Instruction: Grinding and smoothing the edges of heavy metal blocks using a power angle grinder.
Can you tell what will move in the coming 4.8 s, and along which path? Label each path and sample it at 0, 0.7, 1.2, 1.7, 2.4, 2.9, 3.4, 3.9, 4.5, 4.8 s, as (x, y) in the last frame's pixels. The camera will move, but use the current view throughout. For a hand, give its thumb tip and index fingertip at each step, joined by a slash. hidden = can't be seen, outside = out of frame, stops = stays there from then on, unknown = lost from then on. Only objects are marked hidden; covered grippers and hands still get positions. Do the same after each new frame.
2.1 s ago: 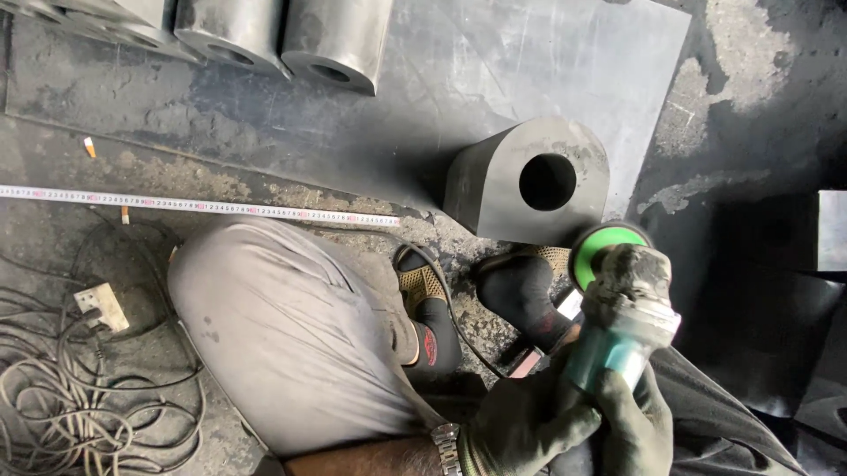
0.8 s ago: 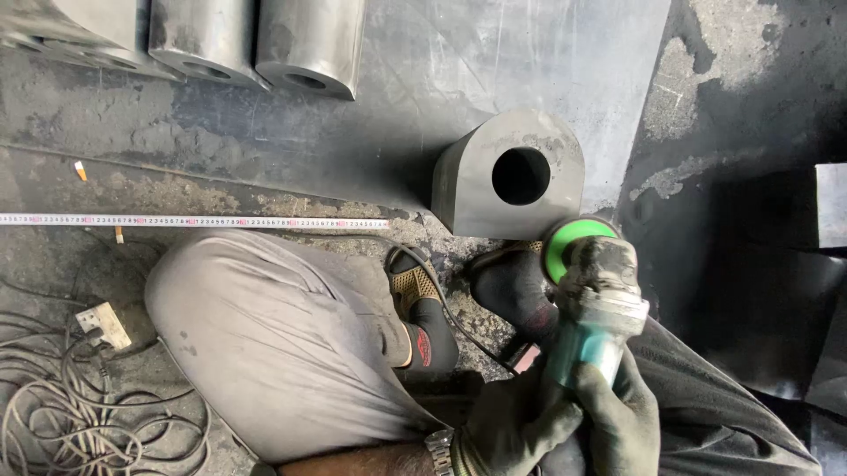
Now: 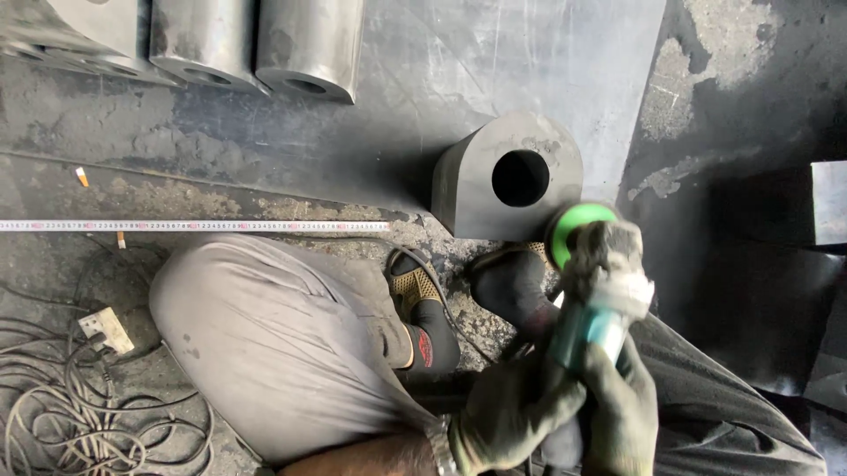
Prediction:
teal angle grinder with green disc: (600, 299) (581, 276) (622, 277) (659, 333) (593, 342) (538, 348) (560, 336) (542, 339) (581, 327) (526, 328)
left hand: (573, 395)/(566, 368) (573, 368)/(567, 333) (596, 389)/(582, 349) (531, 235)/(518, 225) (503, 148)/(552, 103) (550, 145)/(523, 124) (549, 124)/(509, 138) (548, 121)/(514, 132) (549, 116)/(510, 140) (548, 119)/(504, 145)
right hand: (596, 351)/(592, 312) (576, 334)/(577, 293) (615, 330)/(607, 299) (658, 345)/(641, 330) (565, 383)/(572, 350) (510, 389)/(524, 348) (533, 379)/(545, 339) (516, 383)/(531, 340) (550, 372)/(564, 331) (499, 368)/(522, 323)

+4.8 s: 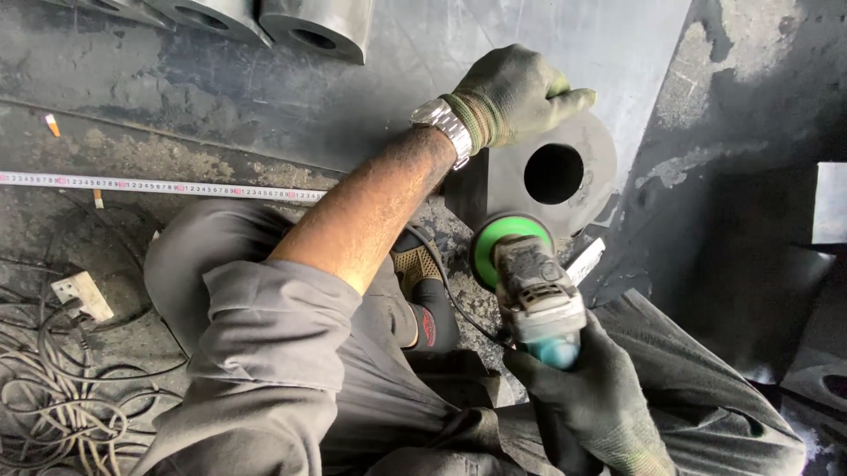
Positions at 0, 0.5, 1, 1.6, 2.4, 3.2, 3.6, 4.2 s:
teal angle grinder with green disc: (544, 317) (574, 314) (557, 311) (595, 318) (558, 338) (639, 333) (565, 335) (611, 309)
grey D-shaped block with bore: (536, 172) (538, 175) (538, 176) (536, 179) (532, 182) (511, 160) (524, 171) (534, 178)
left hand: (591, 97)/(539, 123) (590, 100)/(533, 120) (590, 99)/(533, 125) (577, 115)/(556, 120) (569, 121)/(564, 116) (505, 154)/(470, 56) (533, 158)/(536, 80) (542, 113)/(514, 129)
right hand: (513, 356)/(539, 313) (545, 362)/(563, 305) (528, 350)/(545, 310) (625, 338)/(583, 329) (531, 380)/(556, 327) (605, 365)/(613, 339) (529, 366)/(549, 335) (579, 345)/(589, 316)

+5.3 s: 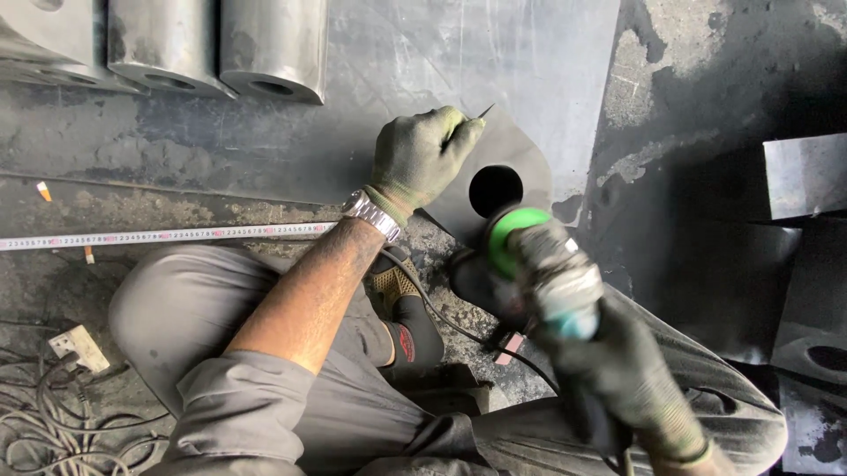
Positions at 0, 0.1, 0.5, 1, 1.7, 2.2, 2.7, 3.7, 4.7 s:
teal angle grinder with green disc: (562, 291) (545, 311) (570, 292) (561, 309) (556, 332) (587, 291) (590, 293) (606, 271) (583, 320)
left hand: (479, 125)/(459, 138) (480, 128)/(461, 140) (479, 127)/(460, 138) (479, 124)/(458, 138) (478, 188)/(498, 120) (479, 189)/(494, 120) (489, 151)/(496, 128) (488, 142)/(493, 129) (487, 141)/(491, 130)
right hand: (553, 351)/(552, 296) (522, 357)/(539, 310) (566, 352)/(562, 283) (565, 366)/(563, 313) (532, 371)/(552, 329) (574, 345)/(579, 295) (570, 338)/(575, 301) (578, 312)/(594, 282) (563, 365)/(573, 324)

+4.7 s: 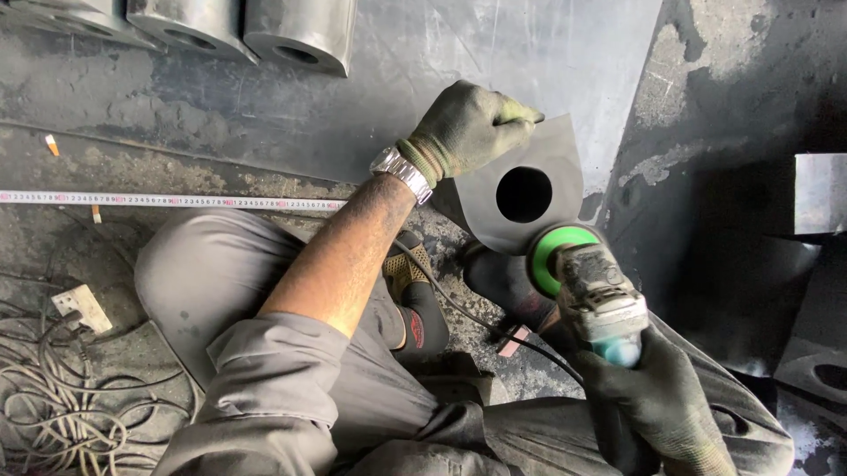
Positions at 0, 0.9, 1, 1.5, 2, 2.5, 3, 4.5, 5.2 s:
teal angle grinder with green disc: (607, 319) (581, 308) (608, 316) (607, 306) (598, 292) (615, 317) (615, 318) (563, 288) (729, 341)
grey D-shaped block with bore: (513, 186) (518, 186) (517, 186) (517, 185) (519, 184) (517, 187) (518, 185) (519, 180) (534, 179)
left hand: (528, 128)/(533, 118) (531, 125)/(535, 116) (532, 125)/(535, 116) (531, 125)/(536, 115) (533, 124)/(539, 117) (532, 118)/(531, 116) (530, 114)/(529, 115) (534, 114)/(530, 114) (547, 213)/(524, 132)
right hand: (585, 361)/(595, 322) (574, 360)/(580, 315) (592, 363)/(598, 318) (596, 357)/(603, 308) (574, 329)/(587, 295) (587, 355)/(606, 317) (603, 372)/(610, 319) (545, 340)/(548, 285) (742, 358)/(703, 334)

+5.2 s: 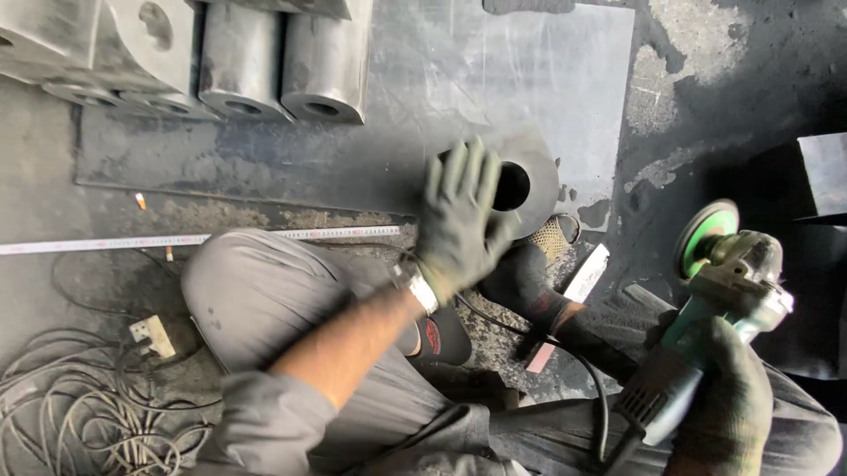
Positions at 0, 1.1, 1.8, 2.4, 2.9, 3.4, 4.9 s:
teal angle grinder with green disc: (712, 315) (684, 319) (619, 277) (470, 266) (439, 267) (454, 260) (636, 201)
grey D-shaped block with bore: (500, 185) (490, 144) (475, 134) (471, 137) (470, 136) (469, 140) (478, 145)
left hand: (515, 213)/(486, 148) (497, 75)/(467, 111) (389, 106)/(394, 122) (418, 152)/(386, 131) (420, 157)/(385, 133) stops
right hand: (723, 328)/(689, 312) (694, 322)/(664, 310) (596, 290)/(595, 283) (458, 300)/(477, 269) (423, 296)/(450, 272) (445, 296)/(456, 262) (611, 207)/(610, 207)

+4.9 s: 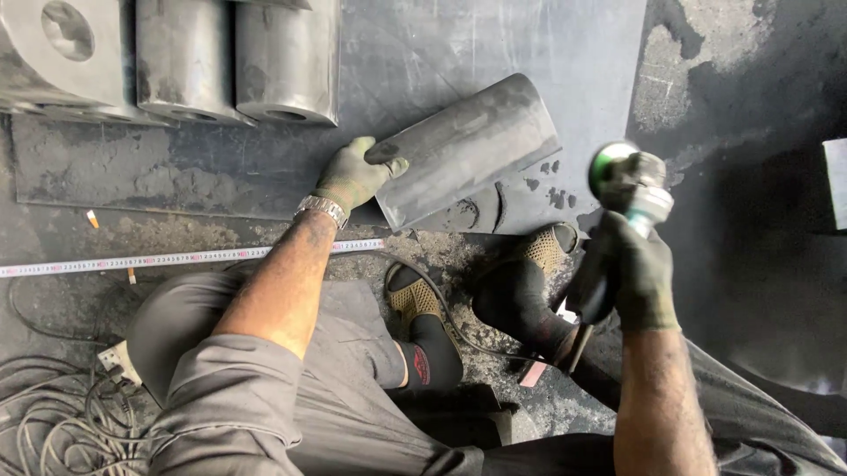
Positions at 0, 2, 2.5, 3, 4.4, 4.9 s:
teal angle grinder with green disc: (635, 212) hidden hidden (613, 280) hidden hidden
grey D-shaped block with bore: (464, 151) (268, 32) (221, 11) (214, 5) hidden hidden
left hand: (407, 167)/(369, 142) outside (290, 83)/outside (298, 67)/outside unknown

